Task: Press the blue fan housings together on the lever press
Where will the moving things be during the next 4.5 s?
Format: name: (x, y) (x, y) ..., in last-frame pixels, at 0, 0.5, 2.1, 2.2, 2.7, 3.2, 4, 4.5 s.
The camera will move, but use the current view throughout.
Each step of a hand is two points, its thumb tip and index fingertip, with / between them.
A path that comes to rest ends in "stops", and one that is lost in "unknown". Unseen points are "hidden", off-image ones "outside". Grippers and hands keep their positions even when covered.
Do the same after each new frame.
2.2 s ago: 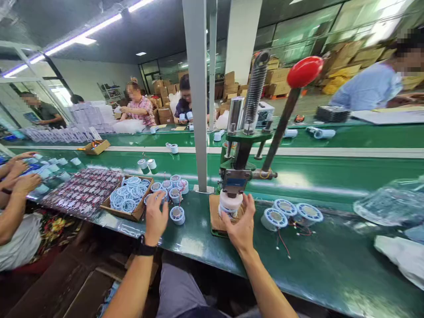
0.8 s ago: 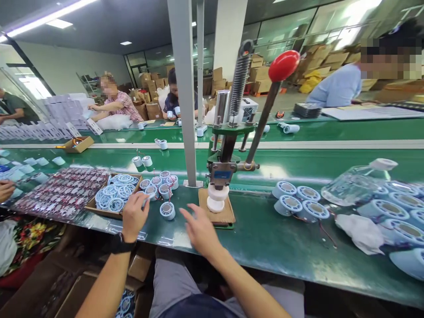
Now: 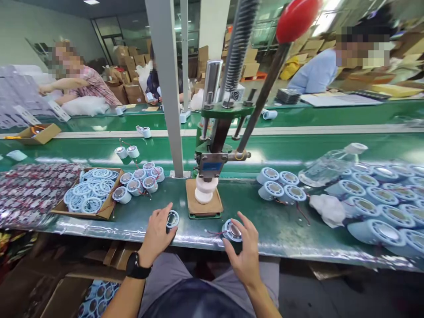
press lever with red knob: (298, 18) (298, 18) (298, 18) (298, 18) (314, 24) (378, 114) (293, 24) (293, 24)
blue fan housing: (232, 231) (222, 226) (201, 234) (196, 210) (212, 201) (200, 211) (218, 192) (252, 194)
blue fan housing: hidden hidden hidden hidden hidden (150, 178) (173, 205) (173, 205)
blue plastic ring cover: (172, 219) (173, 222) (196, 226) (189, 201) hidden hidden (218, 190) (254, 191)
left hand: (175, 225)/(172, 204) (173, 231)/(176, 210) (199, 230)/(194, 212) (196, 212)/(189, 195) (210, 201)/(199, 177) (154, 191)/(151, 178) (153, 202)/(157, 183) (106, 185)/(107, 187)
right hand: (226, 236)/(230, 222) (216, 234)/(221, 216) (230, 209)/(224, 185) (265, 143)/(273, 105) outside/(296, 19) unknown

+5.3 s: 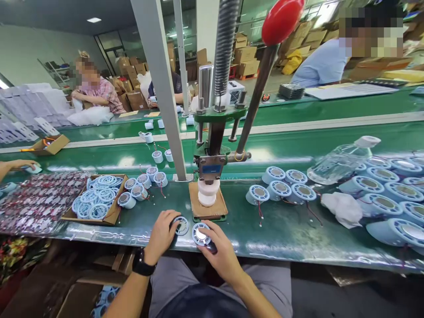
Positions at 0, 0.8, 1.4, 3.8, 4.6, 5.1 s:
blue fan housing: (201, 234) (194, 232) (193, 230) (263, 192) (269, 200) (269, 200)
blue plastic ring cover: (180, 225) (193, 229) (193, 228) (263, 189) (271, 197) (271, 197)
blue plastic ring cover: hidden hidden hidden hidden (154, 227) (177, 223)
left hand: (179, 221)/(184, 217) (192, 236)/(187, 214) (195, 234)/(190, 215) (105, 187)/(102, 190) (153, 215)/(152, 214) (177, 225)/(178, 213)
right hand: (203, 242)/(198, 231) (196, 237)/(201, 216) (213, 237)/(201, 211) (227, 184)/(224, 172) unknown

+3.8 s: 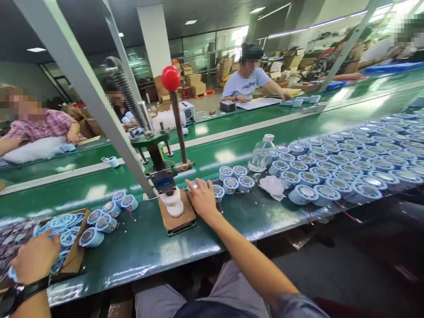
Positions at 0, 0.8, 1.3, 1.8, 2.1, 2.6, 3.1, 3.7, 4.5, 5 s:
press lever with red knob: (171, 79) (171, 79) (171, 79) (171, 79) (171, 79) (171, 79) (171, 79) (170, 82) (172, 84) (184, 94)
blue fan housing: (217, 193) (224, 198) stops
blue fan housing: hidden hidden (217, 227) (216, 232) (183, 249) (173, 250) (171, 252) (157, 232) (161, 212) (174, 206)
blue plastic ring cover: (217, 190) (225, 195) (225, 195) (225, 195) (225, 195) (225, 195) (225, 195) hidden hidden hidden
blue plastic ring cover: hidden (124, 260) (151, 247) (155, 249) (166, 251) (172, 247) (171, 248) (157, 229) (161, 210) hidden
left hand: (60, 233)/(56, 238) (120, 246)/(121, 247) (151, 249)/(151, 236) (157, 257)/(154, 233) (168, 256)/(153, 231) (173, 255)/(163, 230) (175, 253)/(162, 233) (166, 239)/(159, 223) (169, 218)/(164, 203) (181, 213)/(172, 194)

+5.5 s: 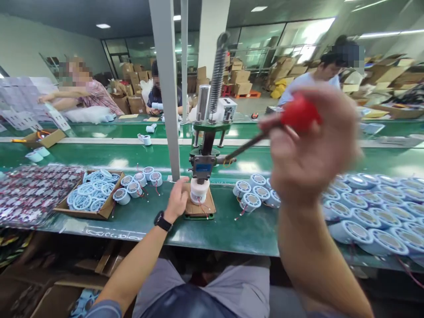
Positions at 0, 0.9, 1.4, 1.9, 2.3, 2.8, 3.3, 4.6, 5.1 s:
press lever with red knob: (300, 114) (258, 65) (258, 65) (258, 65) (258, 65) (258, 65) (258, 65) (244, 68) (262, 264)
blue fan housing: (199, 193) (231, 215) (263, 213) stops
blue fan housing: hidden hidden hidden hidden (238, 230) (222, 226) (192, 227) (200, 188) (199, 193)
blue plastic ring cover: hidden hidden hidden hidden (147, 218) (135, 216) (192, 225) hidden hidden
left hand: (183, 189)/(187, 176) (134, 190)/(139, 183) (106, 173)/(102, 171) (94, 174)/(93, 171) (142, 216)/(143, 211) (142, 223)/(133, 208) (189, 234)/(189, 205) (209, 196)/(204, 183) (166, 209)/(170, 189)
right hand: (263, 110)/(285, 55) (223, 217)/(223, 201) (245, 187)/(243, 173) unknown

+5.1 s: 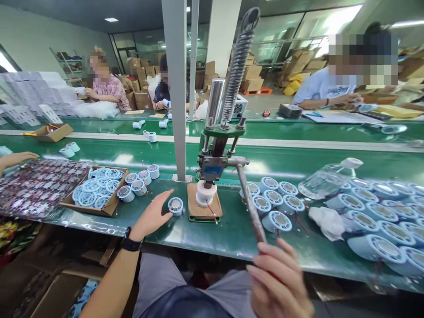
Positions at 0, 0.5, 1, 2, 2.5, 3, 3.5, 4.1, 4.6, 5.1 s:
press lever with red knob: (282, 287) (284, 56) (284, 56) (284, 56) (284, 56) (284, 56) (284, 56) (276, 52) (342, 250) (283, 54)
blue fan housing: (175, 207) (180, 207) (179, 207) (180, 218) (190, 230) (190, 230) (187, 224) (205, 191) (241, 223) (241, 223)
blue fan housing: (206, 195) (206, 195) (218, 193) (247, 209) stops
blue fan housing: hidden hidden (154, 172) (154, 172) (154, 172) (154, 172) (154, 172) (154, 172) (155, 172) (174, 200)
blue plastic ring cover: hidden hidden (219, 193) (248, 207) (248, 207) (248, 207) hidden hidden hidden hidden
blue plastic ring cover: hidden hidden hidden (164, 221) (182, 228) (190, 228) (187, 221) hidden hidden hidden
left hand: (171, 211)/(175, 190) (182, 209)/(173, 185) (111, 186)/(106, 188) (164, 230)/(166, 210) (181, 234)/(175, 206) (190, 234)/(185, 208) (193, 226)/(187, 210) (214, 200)/(207, 184) (159, 168)/(160, 162) (180, 204)/(178, 193)

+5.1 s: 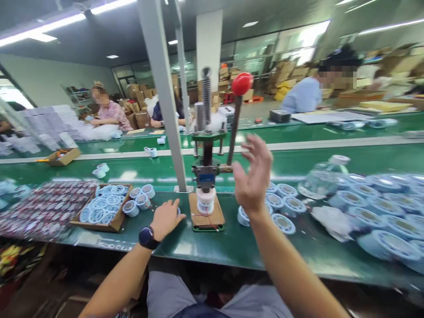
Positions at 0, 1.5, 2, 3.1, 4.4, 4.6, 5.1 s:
press lever with red knob: (242, 84) (242, 84) (242, 84) (241, 81) (303, 256) (263, 95) (242, 77)
blue fan housing: (177, 212) (176, 225) (187, 238) (193, 202) (206, 204) (206, 204) (208, 199)
blue fan housing: hidden (148, 191) (148, 191) (148, 191) (148, 191) (159, 194) (181, 211)
blue plastic ring cover: hidden (156, 233) (188, 238) (192, 200) hidden hidden hidden
left hand: (183, 215)/(180, 204) (160, 238)/(153, 222) (185, 244)/(184, 219) (196, 208)/(193, 196) (152, 192)/(152, 183) (161, 196)/(164, 187) (183, 213)/(181, 199)
right hand: (230, 163)/(245, 138) (173, 234)/(167, 231) (191, 249)/(188, 227) (250, 52)/(227, 73) (259, 247)/(250, 241) (259, 96)/(246, 80) (200, 201)/(216, 184)

